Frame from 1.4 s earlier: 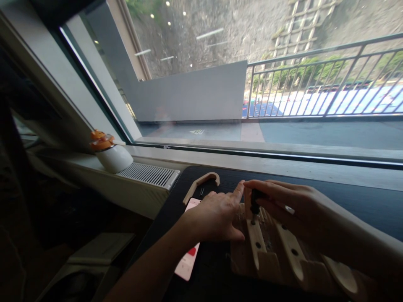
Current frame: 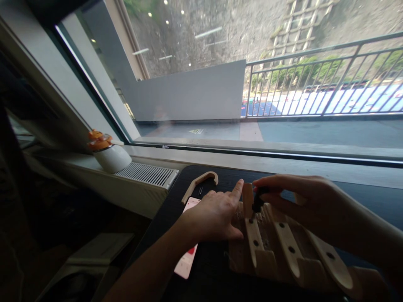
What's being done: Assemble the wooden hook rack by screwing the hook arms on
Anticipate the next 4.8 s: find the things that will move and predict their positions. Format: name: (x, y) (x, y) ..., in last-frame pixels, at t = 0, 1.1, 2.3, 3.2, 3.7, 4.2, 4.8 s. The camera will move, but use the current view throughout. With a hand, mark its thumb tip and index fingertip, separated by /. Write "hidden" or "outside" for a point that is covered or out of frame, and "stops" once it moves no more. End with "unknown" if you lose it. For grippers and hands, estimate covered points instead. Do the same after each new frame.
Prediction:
black-handled screwdriver: (258, 202) (260, 206) (259, 207) (259, 207) (266, 214) (256, 212) (265, 213)
left hand: (244, 240)/(241, 180) (247, 242)/(241, 181) (248, 242)/(240, 182) (245, 239)/(240, 183) outside/(271, 270) outside/(272, 260) (251, 221)/(233, 211)
right hand: (264, 195)/(251, 191) (260, 194)/(263, 200) (259, 197)/(253, 203) (259, 198)/(262, 200) (285, 212)/(260, 218) (260, 205)/(264, 211) (264, 202)/(271, 213)

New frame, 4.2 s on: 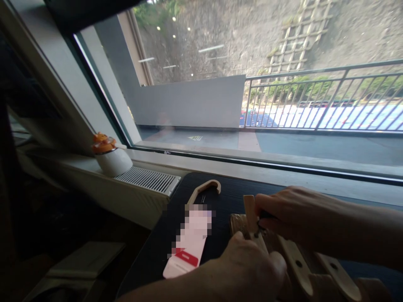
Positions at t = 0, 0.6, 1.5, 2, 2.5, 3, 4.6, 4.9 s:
wooden hook rack: (288, 262) (292, 264) (273, 199) (245, 183) (248, 185) (249, 186) (245, 185) (244, 185)
black-handled screwdriver: (263, 224) (271, 225) (333, 189) (288, 189) hidden hidden hidden (262, 191)
left hand: outside/(277, 275) (256, 233)/(236, 222) (253, 181)/(238, 165) (232, 170)/(221, 163) (237, 181)/(226, 171) (239, 180)/(228, 173) (237, 177)/(226, 169) (236, 176)/(225, 170)
right hand: (266, 217)/(271, 223) (270, 214)/(277, 226) (328, 176)/(340, 184) (278, 181)/(274, 199) (257, 216)/(252, 217) (256, 215)/(255, 217) unknown

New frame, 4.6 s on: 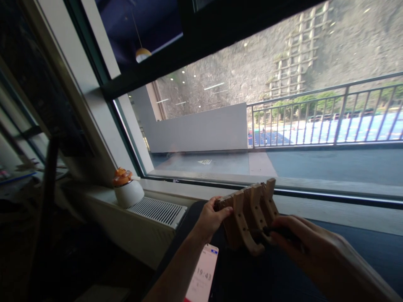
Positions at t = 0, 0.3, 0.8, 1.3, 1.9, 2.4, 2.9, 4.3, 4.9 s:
wooden hook rack: (247, 216) (246, 217) (247, 217) (249, 218) (254, 216) (254, 216) (255, 217) (252, 215) (252, 214)
black-handled screwdriver: hidden (262, 223) (263, 222) (263, 227) (271, 230) (272, 229) (277, 229) (269, 227) (273, 232)
left hand: (237, 208)/(228, 199) (236, 207)/(228, 200) (236, 207)/(228, 200) (243, 217)/(237, 209) (249, 225)/(242, 210) (247, 224)/(242, 210) (249, 225)/(243, 209) (244, 222)/(239, 208) (244, 221)/(239, 208)

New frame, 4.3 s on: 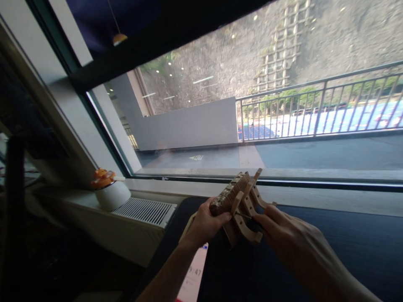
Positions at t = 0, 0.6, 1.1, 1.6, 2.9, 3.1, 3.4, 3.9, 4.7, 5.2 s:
black-handled screwdriver: (256, 219) (260, 223) (264, 228) (269, 226) hidden hidden (220, 263) (251, 233) (301, 228) (288, 237)
left hand: (232, 216)/(227, 202) (232, 215)/(227, 203) (230, 213)/(226, 203) (228, 213)/(224, 203) (233, 217)/(229, 207) (231, 216)/(228, 207) (230, 218)/(229, 211) (231, 218)/(229, 210) (230, 218)/(225, 206) (230, 221)/(225, 204)
right hand: (271, 226)/(255, 224) (258, 223)/(259, 234) (266, 225)/(259, 232) (266, 227)/(259, 229) (204, 273)/(206, 283) (216, 265)/(210, 269) (230, 238)/(216, 234) (240, 222)/(230, 220) (282, 231)/(282, 227) (284, 229)/(285, 229)

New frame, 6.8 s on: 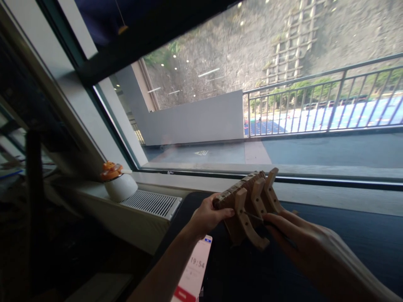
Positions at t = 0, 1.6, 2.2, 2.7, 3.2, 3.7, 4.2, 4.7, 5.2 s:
black-handled screwdriver: (267, 223) (267, 222) (268, 224) (267, 225) (270, 229) (274, 229) (265, 226) (270, 226) (274, 223)
left hand: (236, 213)/(232, 199) (237, 215)/(232, 200) (239, 216)/(233, 201) (239, 214)/(233, 201) (241, 217)/(235, 201) (242, 218)/(236, 201) (247, 227)/(238, 201) (245, 231)/(247, 221) (246, 230)/(245, 217)
right hand: (276, 227)/(261, 221) (279, 229)/(261, 223) (269, 226)/(270, 231) (281, 230)/(267, 233) (275, 232)/(268, 232) (269, 230)/(267, 232) (269, 232)/(266, 235) (265, 224)/(266, 239) (283, 226)/(271, 223)

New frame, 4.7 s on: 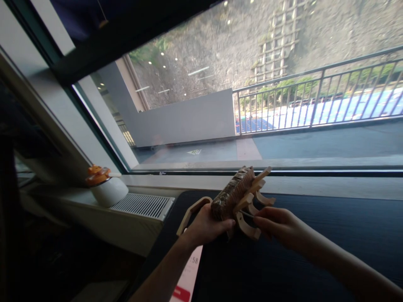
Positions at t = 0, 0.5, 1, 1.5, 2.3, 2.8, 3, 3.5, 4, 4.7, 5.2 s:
right hand: (253, 215)/(255, 229) (268, 215)/(259, 214) (257, 213)/(260, 224) (262, 216)/(258, 218) (264, 215)/(258, 217) (264, 227)/(252, 211) (267, 219)/(257, 219) (261, 221)/(254, 212) (262, 215)/(260, 220) (271, 215)/(256, 209) (259, 216)/(257, 223)

